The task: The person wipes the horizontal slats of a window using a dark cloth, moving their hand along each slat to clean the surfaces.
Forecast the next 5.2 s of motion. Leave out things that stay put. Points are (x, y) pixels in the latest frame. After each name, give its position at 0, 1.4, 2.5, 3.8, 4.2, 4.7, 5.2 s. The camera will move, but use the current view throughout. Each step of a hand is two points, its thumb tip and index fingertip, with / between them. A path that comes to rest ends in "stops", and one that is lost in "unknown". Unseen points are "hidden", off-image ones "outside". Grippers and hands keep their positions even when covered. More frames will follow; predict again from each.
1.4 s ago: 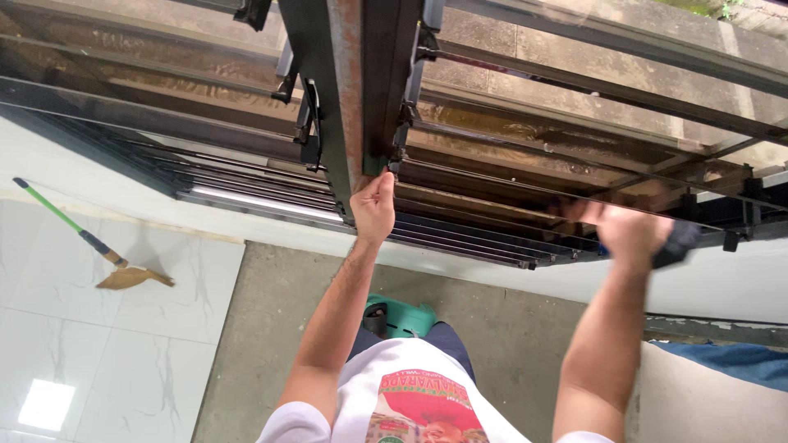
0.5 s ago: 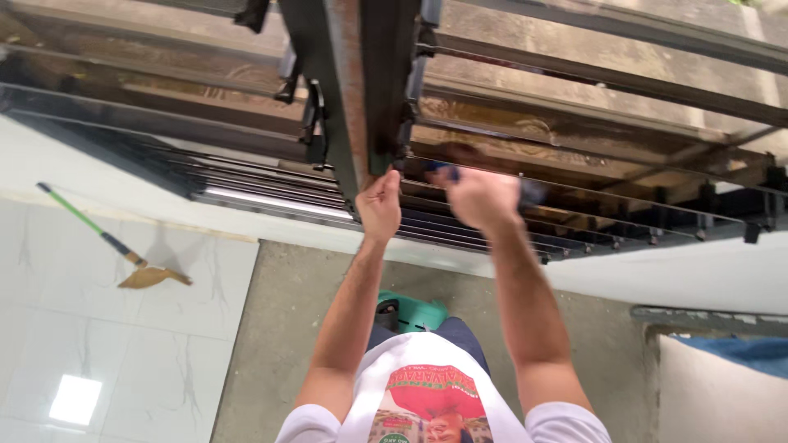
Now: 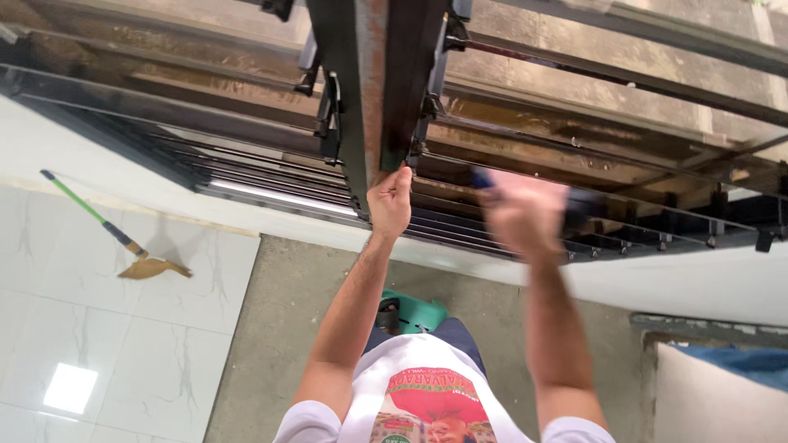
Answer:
dark grey and blue cloth: (548, 199) (477, 186) (588, 212) (688, 245) (476, 187) (685, 248) (475, 183)
left hand: (405, 171)/(410, 173) (404, 172)/(410, 183) (400, 174)/(404, 172) (389, 176)/(404, 172) (383, 173)/(401, 191) (392, 174)/(401, 189) (399, 172)/(401, 196)
right hand: (487, 188)/(496, 167) (420, 183)/(425, 157) (495, 196)/(510, 166) (633, 226)/(641, 223) (419, 198)/(421, 158) (609, 204)/(621, 218) (419, 188)/(423, 159)

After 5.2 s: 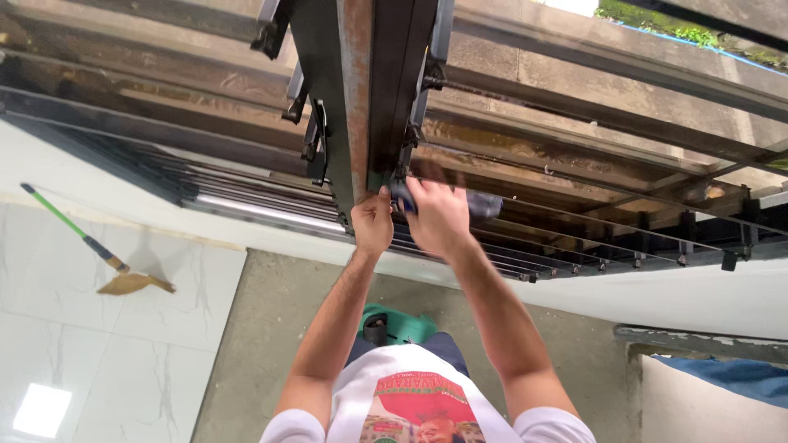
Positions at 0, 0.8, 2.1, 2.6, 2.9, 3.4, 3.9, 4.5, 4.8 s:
dark grey and blue cloth: (458, 201) (463, 204) (680, 251) (463, 208) (675, 260) (445, 208) (682, 259) (543, 268) (608, 323)
left hand: (384, 190)/(388, 212) (391, 194)/(393, 212) (384, 186)/(390, 195) (385, 190)/(391, 202) (387, 194)/(394, 204) (381, 198)/(389, 209) (390, 193)/(389, 213) (375, 217)/(377, 209) (383, 225)/(377, 219)
right hand: (403, 206)/(407, 178) (424, 216)/(428, 193) (617, 231)/(628, 228) (433, 230)/(425, 190) (621, 241)/(628, 240) (406, 229)/(402, 192) (636, 254)/(646, 238) (575, 292)/(555, 262) (630, 331)/(621, 308)

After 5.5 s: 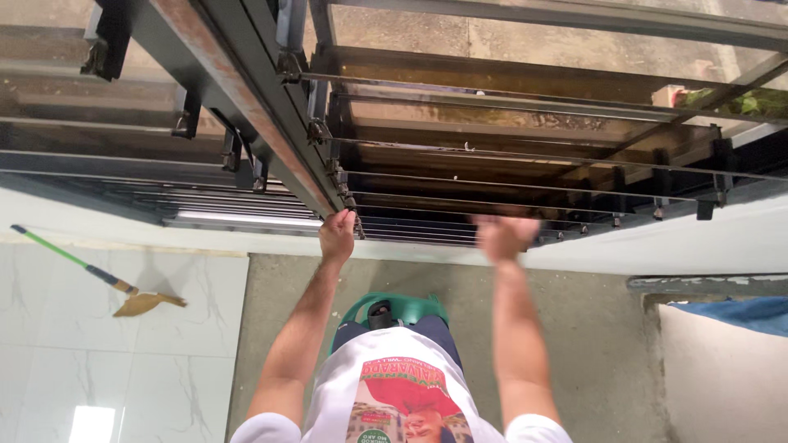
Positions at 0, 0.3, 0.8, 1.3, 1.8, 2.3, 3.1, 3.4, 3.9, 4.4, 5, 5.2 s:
dark grey and blue cloth: (523, 234) (505, 234) (388, 220) (574, 236) (508, 262) (474, 214) (488, 215) (522, 218) (476, 209) (429, 207) (418, 204) (448, 210)
left hand: (351, 213)/(347, 211) (350, 211)/(346, 208) (340, 209)/(346, 224) (346, 221)/(349, 227) (355, 250)/(355, 263) (363, 210)/(359, 208) (374, 197)/(376, 192) (377, 202)/(377, 196) (374, 200)/(373, 194) (371, 198)/(371, 192) (371, 198)/(372, 193) (370, 199)/(366, 191)
right hand: (486, 220)/(485, 218) (465, 219)/(462, 221) (358, 229)/(349, 205) (539, 216)/(548, 206) (545, 276)/(524, 259) (436, 210)/(444, 193) (458, 211)/(453, 198) (476, 206)/(483, 206) (463, 224)/(453, 196) (413, 219)/(402, 199) (394, 221)/(386, 193) (439, 222)/(424, 199)

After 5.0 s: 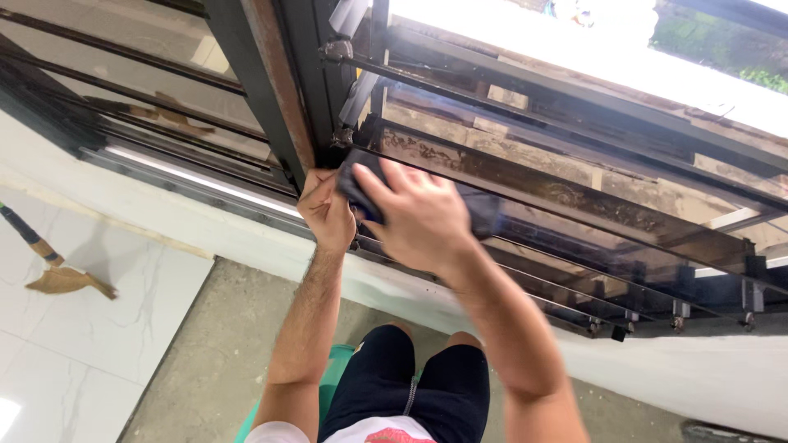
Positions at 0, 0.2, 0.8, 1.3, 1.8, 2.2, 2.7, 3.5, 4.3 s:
dark grey and blue cloth: (419, 199) (472, 223) (421, 204) (596, 255) (702, 288) (501, 226) (474, 211) (424, 199) (417, 194)
left hand: (344, 177)/(348, 169) (342, 179)/(337, 162) (340, 179)/(341, 165) (334, 175)/(336, 164) (328, 175)/(331, 166) (337, 175)/(338, 165) (342, 180)/(344, 167) (345, 179)/(345, 168) (350, 180)/(350, 169)
right hand: (368, 222)/(364, 166) (450, 243)/(430, 191) (380, 222)/(373, 161) (490, 232)/(501, 215) (602, 235)/(625, 251) (448, 231)/(456, 202) (406, 221)/(409, 179) (377, 217)/(385, 162) (367, 198)/(379, 163)

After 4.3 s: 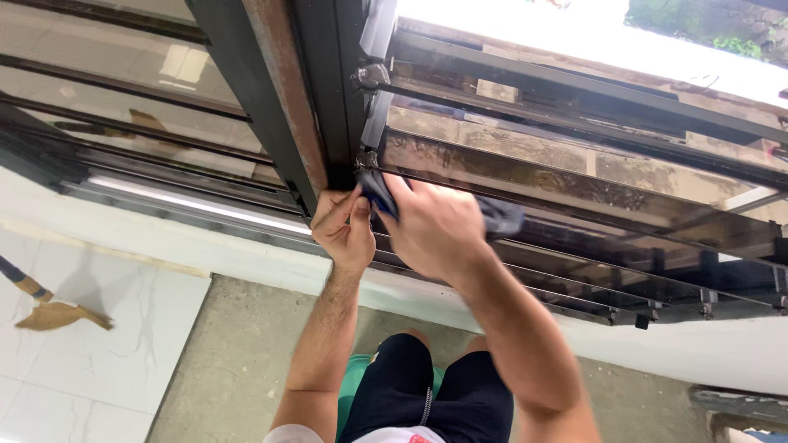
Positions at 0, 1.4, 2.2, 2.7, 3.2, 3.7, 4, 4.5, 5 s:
dark grey and blue cloth: (437, 207) (441, 211) (512, 225) (714, 288) (448, 223) (463, 224) (775, 297) (628, 269) (494, 226)
right hand: (384, 216)/(393, 177) (375, 213)/(379, 170) (435, 246)/(446, 207) (668, 263)/(684, 232) (419, 251)/(388, 201) (446, 252)/(417, 203) (647, 258)/(682, 249) (548, 253)/(580, 238) (436, 244)/(444, 195)

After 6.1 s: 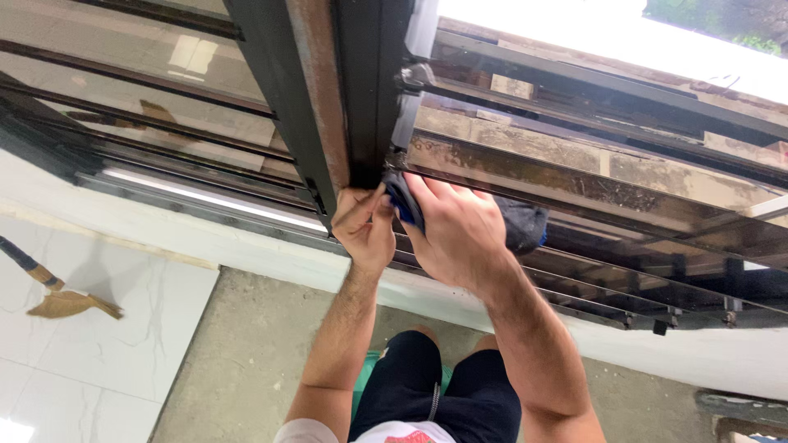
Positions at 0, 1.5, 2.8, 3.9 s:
dark grey and blue cloth: (468, 214) (515, 230) (501, 225) (778, 305)
left hand: (387, 195)/(385, 183) (386, 198)/(385, 190) (386, 195)/(385, 184) (397, 200)/(400, 188)
right hand: (392, 193)/(404, 171) (451, 228)/(461, 199) (458, 247)/(459, 200) (703, 270)/(736, 269)

